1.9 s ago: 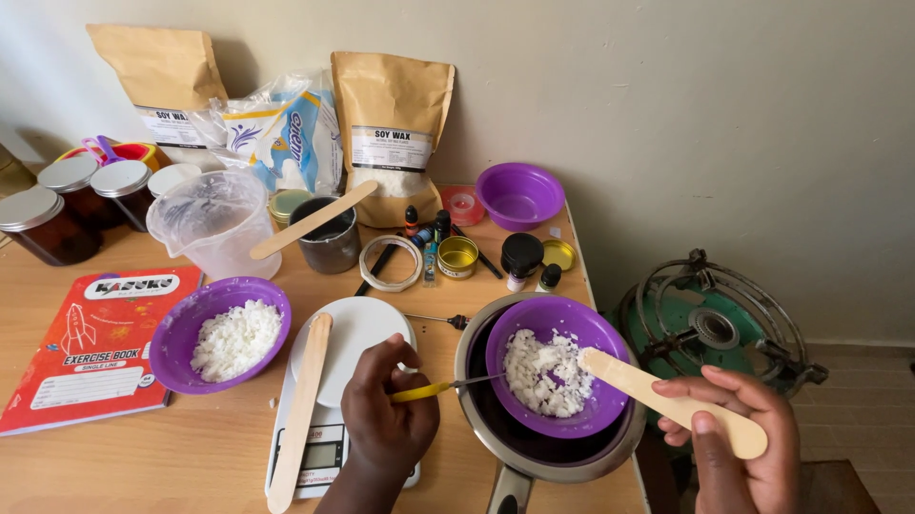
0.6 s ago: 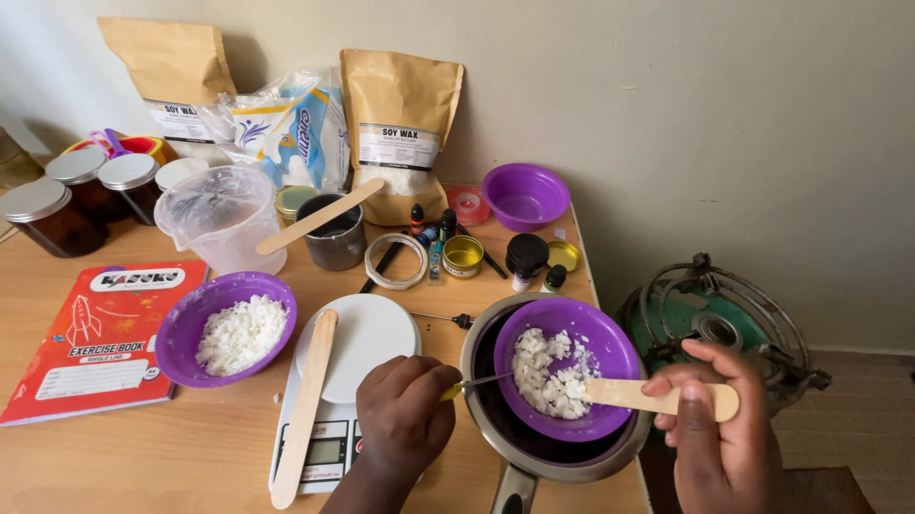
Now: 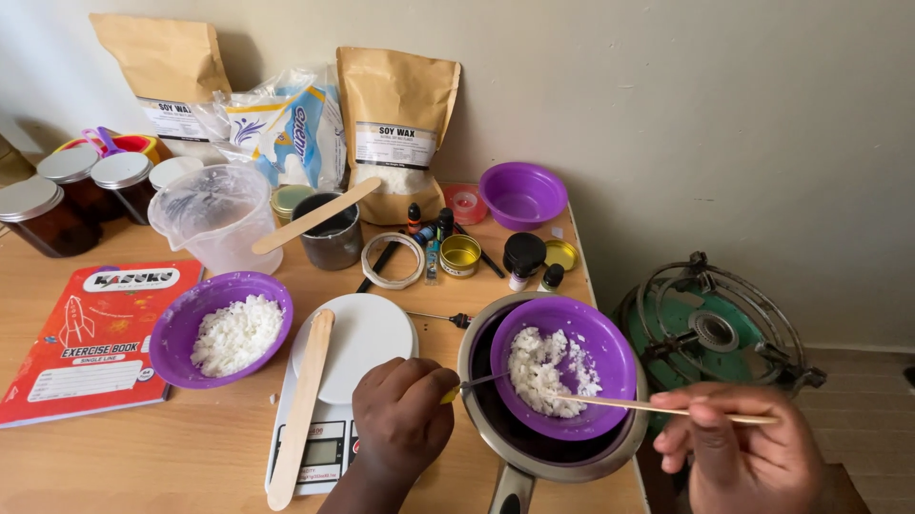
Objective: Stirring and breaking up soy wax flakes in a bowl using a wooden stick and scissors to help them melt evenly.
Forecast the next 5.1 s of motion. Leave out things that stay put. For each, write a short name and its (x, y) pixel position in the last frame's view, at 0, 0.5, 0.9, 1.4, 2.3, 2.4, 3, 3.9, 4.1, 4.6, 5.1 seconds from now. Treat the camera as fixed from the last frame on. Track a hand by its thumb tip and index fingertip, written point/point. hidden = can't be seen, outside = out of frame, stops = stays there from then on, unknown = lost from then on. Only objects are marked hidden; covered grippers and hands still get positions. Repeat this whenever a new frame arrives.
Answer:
wooden stirring stick: (663, 408) (636, 389) (627, 424) (635, 389) (629, 406) (637, 400) (646, 388) (653, 391) (638, 382) (645, 396) (650, 398)
right hand: (701, 403)/(696, 409) (644, 389)/(641, 387) (645, 414)/(647, 423) (645, 381)/(645, 387) (656, 403)/(631, 392) (666, 401)/(644, 387) (685, 397)/(670, 384) (686, 394)/(670, 373) (683, 386)/(669, 363) (701, 403)/(691, 360) (679, 410)/(668, 381)

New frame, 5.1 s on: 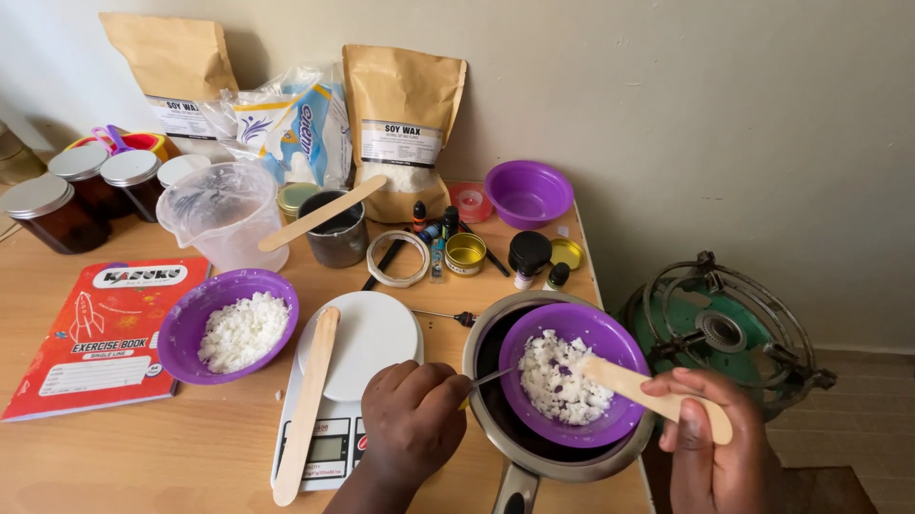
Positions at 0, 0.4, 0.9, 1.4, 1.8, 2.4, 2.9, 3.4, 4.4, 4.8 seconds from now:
wooden stirring stick: (656, 397) (611, 411) (642, 413) (638, 380) (700, 407) (661, 395) (650, 381) (611, 382) (626, 398) (698, 430)
right hand: (685, 409)/(675, 380) (655, 416)/(628, 399) (689, 423)/(676, 402) (666, 399)/(657, 376) (752, 406)/(739, 377) (695, 388)/(679, 357) (697, 392)/(667, 365) (647, 401)/(632, 389) (665, 409)/(661, 388) (727, 436)/(732, 409)

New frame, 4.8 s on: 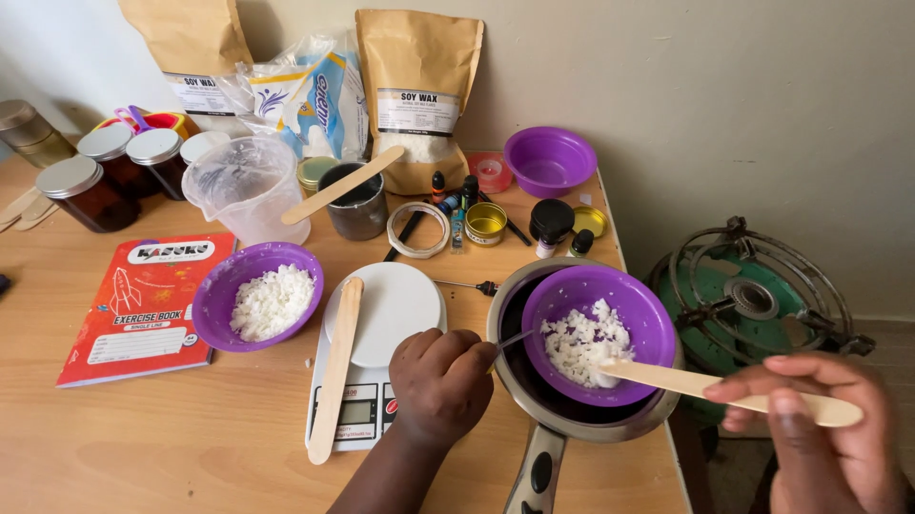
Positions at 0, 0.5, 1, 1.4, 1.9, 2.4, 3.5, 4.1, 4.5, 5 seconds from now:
wooden stirring stick: (729, 391) (670, 372) (700, 353) (666, 362) (666, 342) (740, 375) (688, 365) (676, 351) (677, 388) (657, 373)
right hand: (760, 396)/(765, 370) (704, 382)/(703, 365) (738, 370)/(741, 365) (692, 374)/(689, 373) (695, 350)/(679, 338) (794, 374)/(791, 345) (703, 377)/(699, 368) (692, 359)/(702, 351) (723, 368)/(702, 378) (697, 384)/(688, 363)

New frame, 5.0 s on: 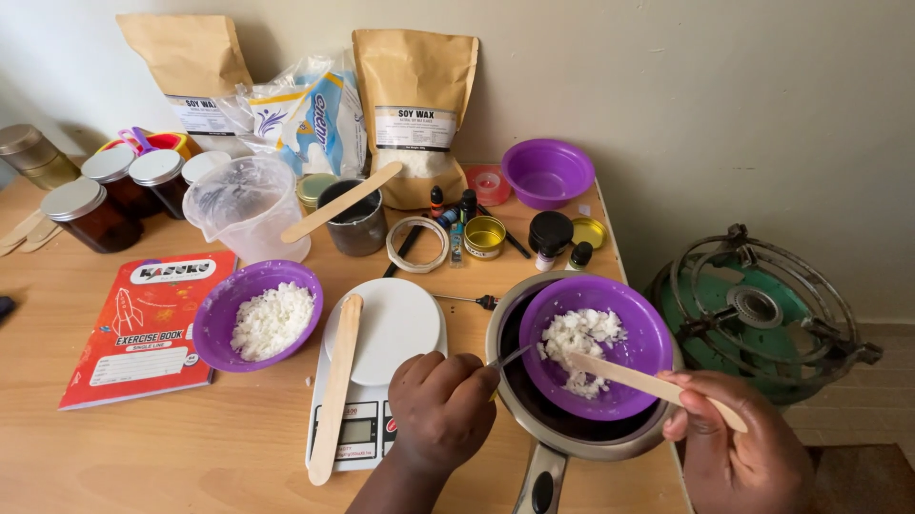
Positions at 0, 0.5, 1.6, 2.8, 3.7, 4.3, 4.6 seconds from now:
wooden stirring stick: (656, 388) (659, 364) (687, 399) (648, 402) (649, 411) (648, 373) (666, 369)
right hand: (697, 400)/(687, 378) (701, 397)/(690, 380) (702, 414)/(698, 407) (690, 421)/(674, 409) (682, 433)/(649, 396) (686, 418)/(646, 378) (693, 404)/(654, 373)

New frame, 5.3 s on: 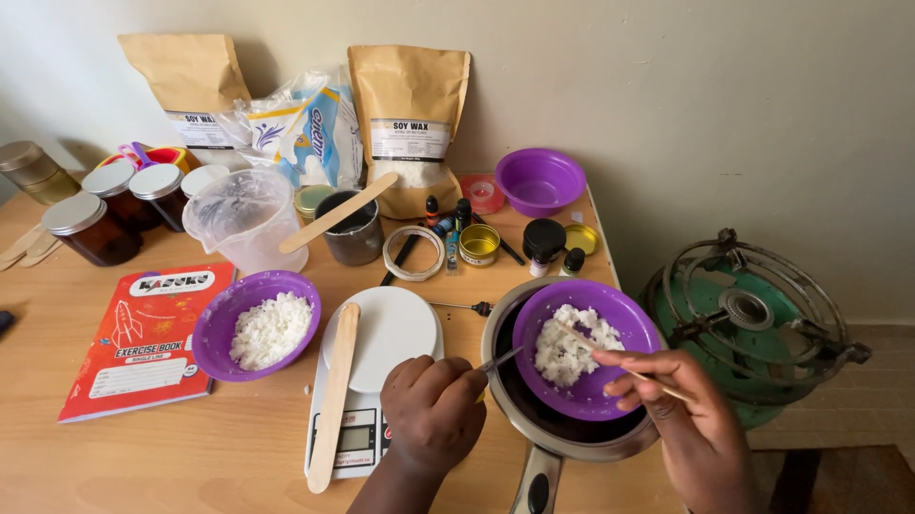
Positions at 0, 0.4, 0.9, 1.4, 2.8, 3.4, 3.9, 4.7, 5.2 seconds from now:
wooden stirring stick: (625, 364) (693, 401) (682, 379) (689, 379) (684, 377) (693, 369) (689, 366) (616, 367) (676, 353)
yellow-handled scissors: (483, 370) (482, 369) (475, 370) (475, 363) (499, 338) (494, 344) (487, 346) (481, 348) (476, 346)
purple bowl of wax flakes: (588, 350) (590, 362) (590, 365) (599, 366) (596, 351) (588, 350) (580, 345) (575, 346) (572, 343)
left hand: (453, 381)/(475, 383) (451, 378)/(473, 382) (445, 385)/(468, 376) (443, 374)/(469, 358) (480, 310)/(485, 306) (473, 326)/(488, 324) (468, 320)/(460, 305) (452, 326)/(447, 324) (446, 324)/(443, 322)
right hand: (653, 382)/(623, 369) (681, 411)/(658, 412) (699, 387)/(673, 376) (716, 384)/(692, 381) (711, 391)/(688, 385) (725, 371)/(705, 369) (725, 367)/(700, 365) (655, 371)/(631, 375) (700, 358)/(680, 351)

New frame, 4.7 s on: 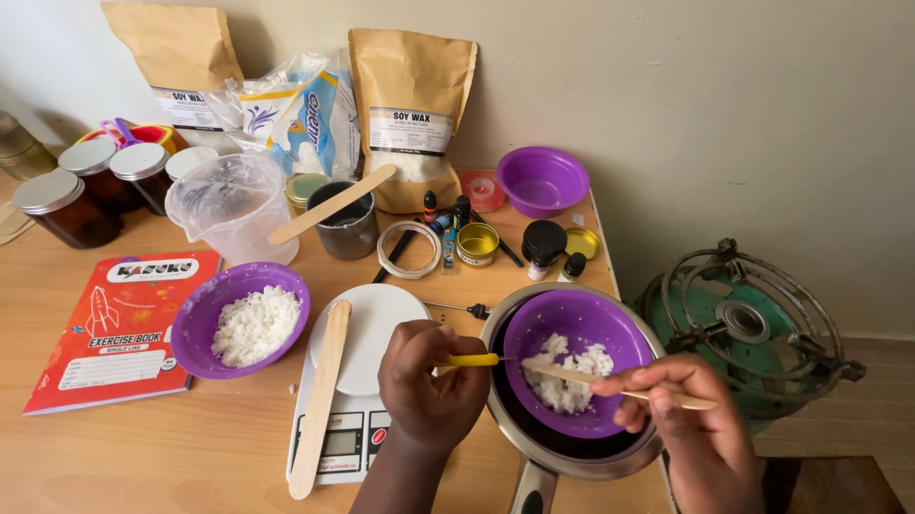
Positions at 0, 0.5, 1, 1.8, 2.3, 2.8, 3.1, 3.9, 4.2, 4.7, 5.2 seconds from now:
wooden stirring stick: (620, 385) (684, 374) (674, 384) (715, 381) (699, 375) (664, 377) (649, 374) (686, 385) (673, 377) (653, 399) (676, 383)
right hand: (662, 392)/(635, 394) (710, 381)/(687, 371) (720, 376)/(701, 371) (777, 384)/(764, 347) (762, 370)/(753, 358) (724, 377)/(717, 364) (712, 378)/(704, 364) (743, 374)/(731, 365) (736, 376)/(728, 366) (707, 403)/(692, 395) (732, 393)/(720, 387)

